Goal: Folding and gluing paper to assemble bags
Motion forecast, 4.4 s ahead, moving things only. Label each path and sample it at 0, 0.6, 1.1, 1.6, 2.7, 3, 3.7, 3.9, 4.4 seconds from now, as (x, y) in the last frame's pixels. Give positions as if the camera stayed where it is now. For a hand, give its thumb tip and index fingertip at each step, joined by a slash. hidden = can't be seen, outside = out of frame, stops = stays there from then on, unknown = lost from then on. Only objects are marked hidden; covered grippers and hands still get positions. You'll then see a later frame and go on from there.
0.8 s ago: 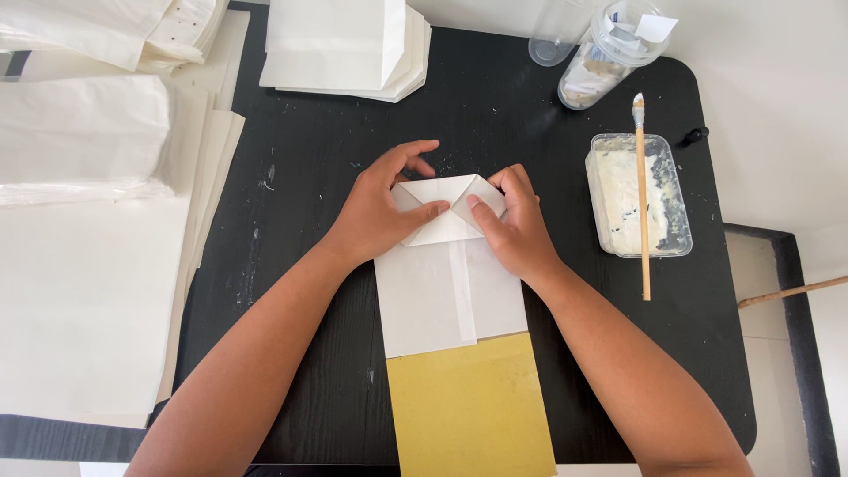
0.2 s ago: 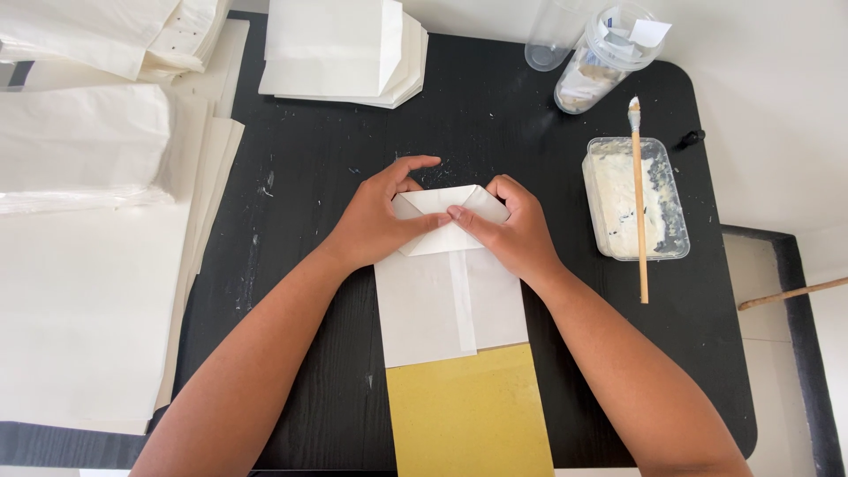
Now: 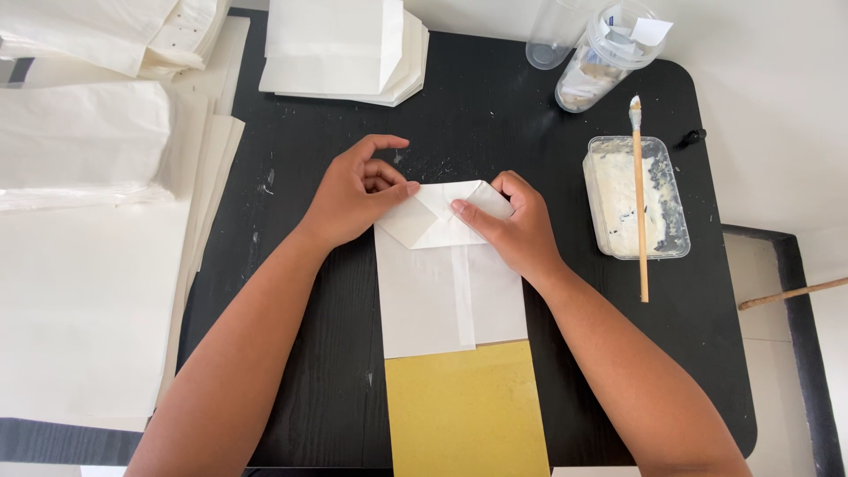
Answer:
white paper bag: (448, 272) (451, 268) (452, 259) (452, 260) (454, 263) (440, 284) (459, 257) (457, 259) (454, 262)
left hand: (411, 193)/(406, 146) (448, 212)/(442, 162) (436, 199)/(423, 157) (440, 189)/(429, 183) (423, 187)/(421, 182) (429, 195)/(430, 193) (448, 206)/(424, 195) (448, 210)/(421, 199) (443, 200)/(430, 167)
right hand: (458, 202)/(486, 211) (460, 200)/(488, 207) (477, 182)/(496, 201) (471, 187)/(494, 199) (477, 189)/(499, 203) (455, 208)/(477, 219) (466, 193)/(499, 198) (472, 187)/(494, 198) (464, 194)/(491, 202)

